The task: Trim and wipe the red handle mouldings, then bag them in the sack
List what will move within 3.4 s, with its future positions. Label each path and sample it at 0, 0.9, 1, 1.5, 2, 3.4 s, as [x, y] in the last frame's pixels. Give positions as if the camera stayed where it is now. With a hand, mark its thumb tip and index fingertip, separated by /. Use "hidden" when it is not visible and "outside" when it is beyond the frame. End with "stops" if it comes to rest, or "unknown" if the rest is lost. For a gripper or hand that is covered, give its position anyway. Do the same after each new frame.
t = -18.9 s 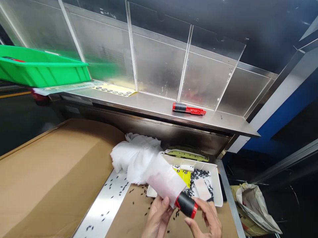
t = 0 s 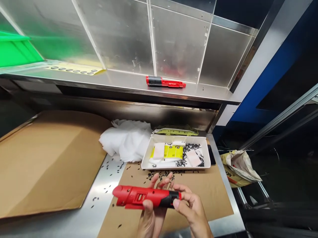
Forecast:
red and black handle moulding: [147, 198] [157, 161] [155, 160] [149, 158] [151, 156] [149, 135]
left hand: [144, 200]/[156, 177] [155, 158]/[163, 153] [154, 157]/[162, 153] [149, 156]/[155, 151] [149, 157]/[155, 146] [157, 131]/[159, 134]
right hand: [176, 200]/[170, 202] [172, 160]/[170, 164] [170, 159]/[169, 163] [165, 159]/[165, 160] [168, 158]/[165, 157] [177, 160]/[180, 160]

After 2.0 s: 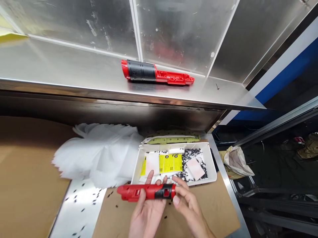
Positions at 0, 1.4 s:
red and black handle moulding: [147, 192] [141, 163]
left hand: [144, 188]/[151, 172] [154, 156]/[155, 154]
right hand: [176, 198]/[168, 189] [178, 174]/[181, 173]

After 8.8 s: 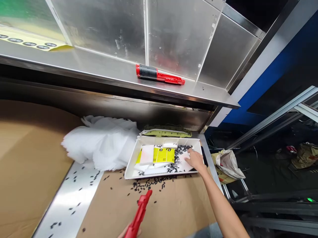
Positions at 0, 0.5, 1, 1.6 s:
pinkish white wiping sponge: [185, 161] [203, 161] [214, 194] hidden
right hand: [183, 157]/[186, 153] [208, 155]/[197, 156] [216, 198]/[213, 186] unknown

